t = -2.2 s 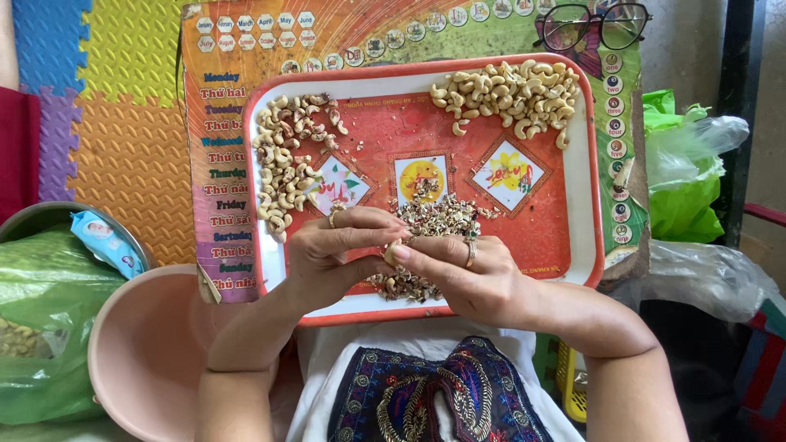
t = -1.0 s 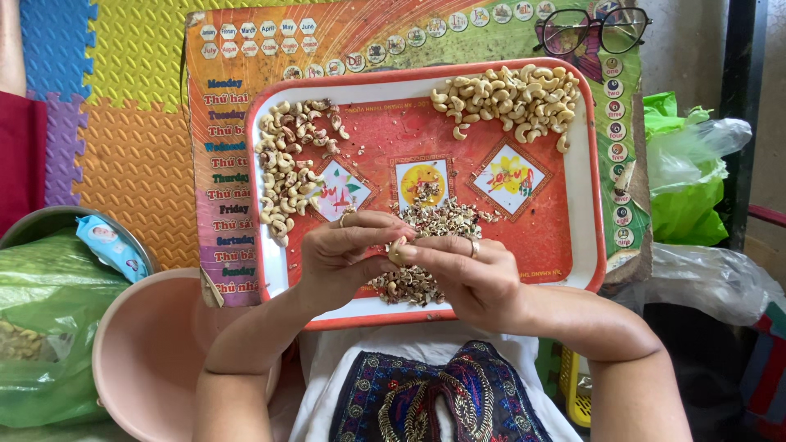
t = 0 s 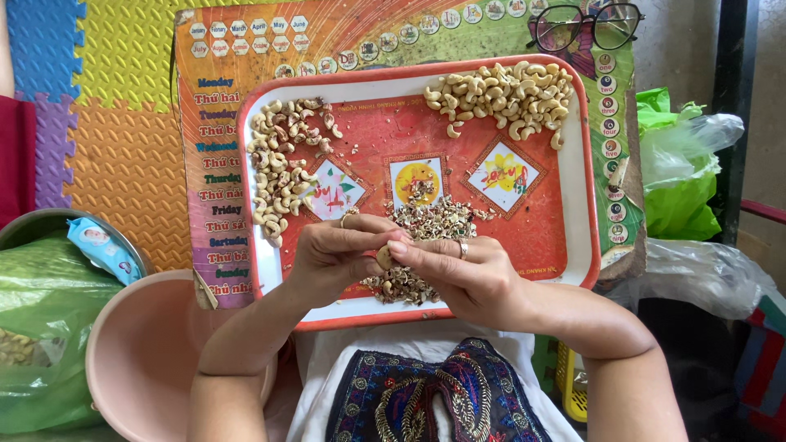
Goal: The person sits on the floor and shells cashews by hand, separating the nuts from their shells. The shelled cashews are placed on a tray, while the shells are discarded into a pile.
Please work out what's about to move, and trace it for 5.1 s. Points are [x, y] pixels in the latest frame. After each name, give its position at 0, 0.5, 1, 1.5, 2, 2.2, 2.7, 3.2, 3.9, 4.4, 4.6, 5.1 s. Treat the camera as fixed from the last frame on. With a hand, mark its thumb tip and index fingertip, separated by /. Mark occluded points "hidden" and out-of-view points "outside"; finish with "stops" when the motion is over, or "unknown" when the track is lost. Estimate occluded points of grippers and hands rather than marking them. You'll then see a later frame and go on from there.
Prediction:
pale cashew nut: [386, 255] [387, 243] [390, 250] [389, 240] [392, 244] [395, 245] [394, 236] [393, 232] [392, 225] [383, 208] [383, 210] [387, 219]
left hand: [381, 270]/[387, 239] [386, 260]/[386, 225] [397, 265]/[391, 231] [389, 256]/[385, 224] [395, 261]/[391, 230] [399, 259]/[393, 233] [397, 255]/[389, 230] [395, 252]/[382, 210] [396, 246]/[387, 219] [381, 227]/[372, 194] [381, 224]/[377, 195] [387, 233]/[381, 209]
right hand: [420, 262]/[392, 253] [424, 253]/[401, 240] [416, 254]/[391, 245] [429, 249]/[406, 233] [417, 251]/[396, 236] [415, 246]/[390, 236] [419, 250]/[401, 232] [427, 236]/[410, 222] [418, 236]/[396, 222] [424, 232]/[398, 212] [416, 233]/[395, 207] [414, 233]/[390, 212]

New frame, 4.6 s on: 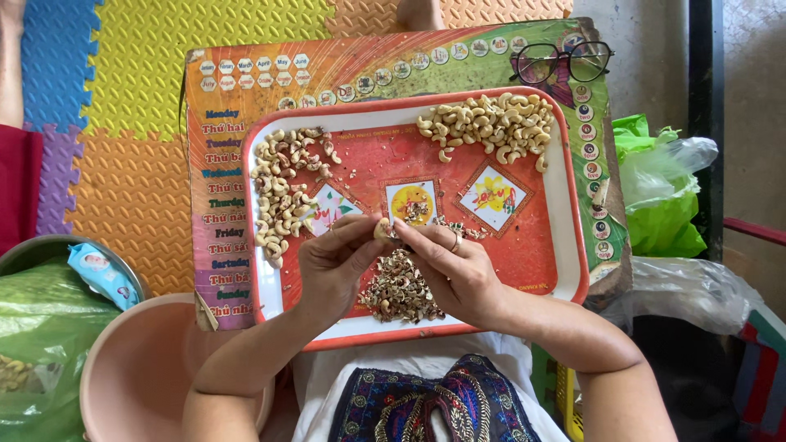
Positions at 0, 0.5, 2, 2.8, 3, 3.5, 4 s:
pale cashew nut: [382, 230] [386, 238] [388, 247] [386, 235] [387, 234] [389, 243] [387, 237]
left hand: [380, 243]/[376, 216] [385, 252]/[380, 229] [383, 254]/[387, 235] [381, 245]/[380, 228] stops
right hand: [413, 250]/[393, 226] [411, 250]/[389, 230] [417, 259]/[393, 237] [423, 249]/[390, 233] [436, 237]/[405, 220] [421, 256]/[394, 237] [424, 250]/[387, 234]

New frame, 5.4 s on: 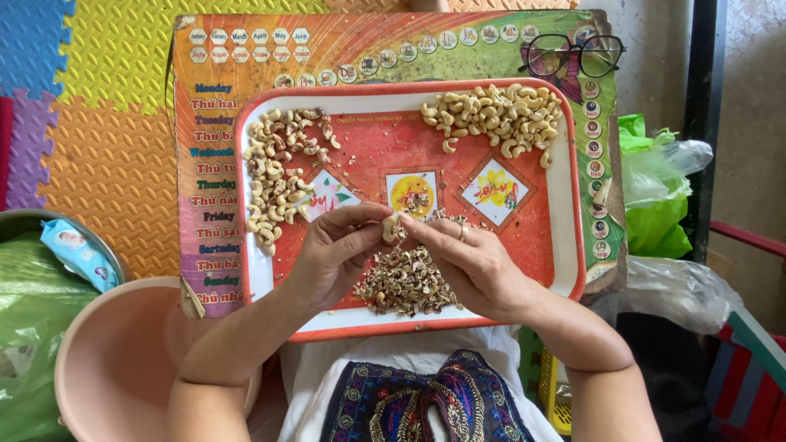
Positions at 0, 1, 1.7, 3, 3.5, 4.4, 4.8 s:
pale cashew nut: [391, 227] [391, 227] [395, 244] [399, 241] [388, 225] stops
left hand: [376, 231]/[383, 216] [378, 233]/[386, 218] [388, 255]/[397, 225] [387, 251]/[401, 232] [378, 237]/[389, 212] [382, 230]/[391, 210] [380, 229]/[389, 212]
right hand: [433, 242]/[400, 219] [433, 237]/[392, 215] [436, 255]/[406, 229] [426, 252]/[407, 237] [428, 242]/[407, 221] [418, 246]/[396, 211] [421, 240]/[394, 219]

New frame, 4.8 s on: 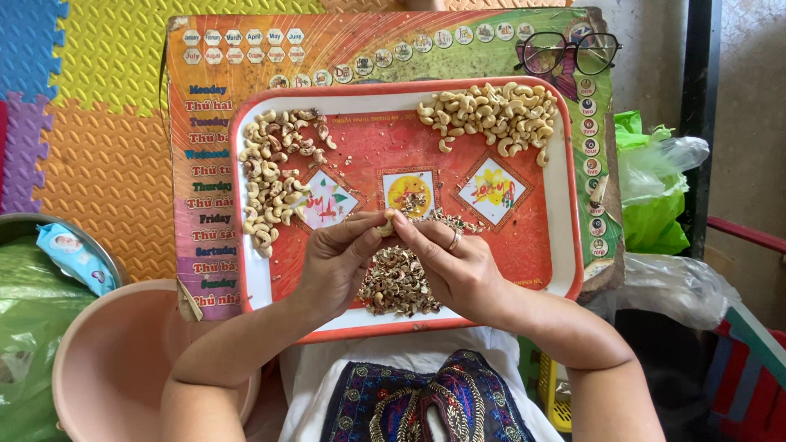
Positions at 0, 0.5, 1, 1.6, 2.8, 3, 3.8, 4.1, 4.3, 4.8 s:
right hand: [419, 243]/[392, 222] [412, 242]/[390, 213] [418, 237]/[388, 217] [422, 227]/[396, 210] [411, 232]/[388, 207] [409, 236]/[387, 217] [410, 236]/[385, 216] [416, 233]/[391, 216] [421, 234]/[390, 219] [428, 238]/[405, 225]

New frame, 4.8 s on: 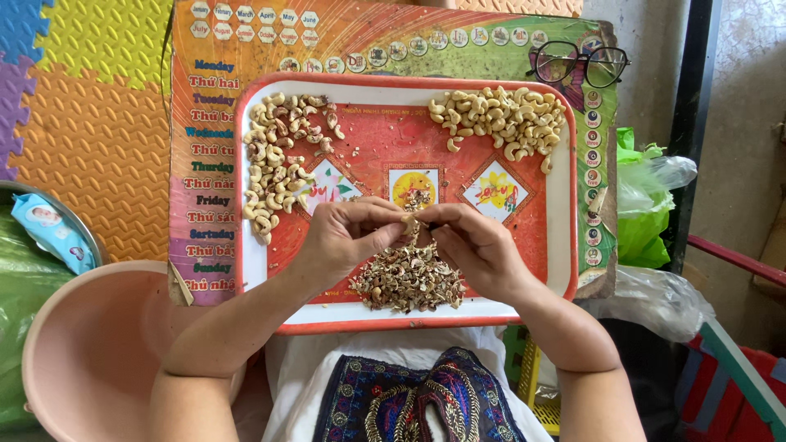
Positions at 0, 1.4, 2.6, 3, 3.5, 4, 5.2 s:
pale cashew nut: [410, 225] [403, 248] [407, 142] hidden hidden hidden hidden
cashew nut with brown skin: [339, 131] [339, 131] [339, 131] [339, 131] [339, 131] [339, 131] [398, 232]
small black peeling knife: [432, 228] hidden hidden hidden hidden hidden [418, 256]
left hand: [401, 231]/[410, 217] [401, 254]/[393, 247] [402, 146]/[405, 144] [468, 101]/[459, 100] [373, 150]/[384, 137] [410, 217]/[430, 194] [383, 243]/[382, 223]
right hand: [440, 233]/[419, 218] [439, 258]/[411, 249] [422, 277]/[396, 260] [406, 293]/[376, 275] [387, 291]/[365, 280] [400, 287]/[376, 275] [425, 263]/[404, 239]

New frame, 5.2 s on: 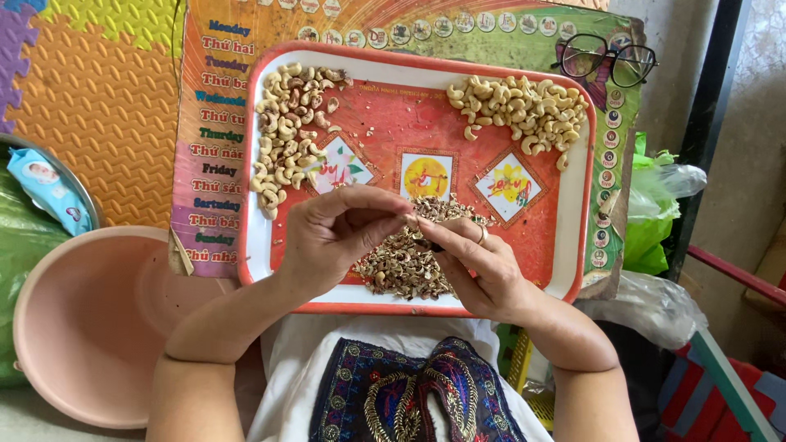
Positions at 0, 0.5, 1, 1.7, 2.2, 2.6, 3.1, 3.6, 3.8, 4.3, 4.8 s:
cashew nut with brown skin: [411, 219] [413, 220] [414, 224] [420, 236] [424, 240] [422, 238] [422, 240] [411, 236] [414, 237] [422, 244] hidden
small black peeling knife: [434, 244] [436, 241] [462, 243] [465, 235] [466, 238] [461, 237] [466, 237] [440, 250] [458, 253] [475, 264] [469, 264]
left hand: [398, 228]/[400, 207] [399, 234]/[401, 221] [402, 233]/[409, 224] [417, 234]/[417, 226] [419, 241]/[424, 230] [420, 242]/[423, 234] [414, 245]/[420, 240] [407, 243]/[406, 239] [408, 244]/[410, 238] [416, 252]/[429, 242] [415, 256]/[423, 243]
right hand: [440, 252]/[421, 225] [442, 248]/[423, 222] [438, 248]/[424, 221] [426, 235]/[427, 231] [433, 238]/[430, 235] [420, 237]/[424, 237] [434, 233]/[434, 235] [444, 258]/[425, 224] [433, 267]/[424, 225] [424, 252]/[427, 250] [415, 258]/[418, 256]

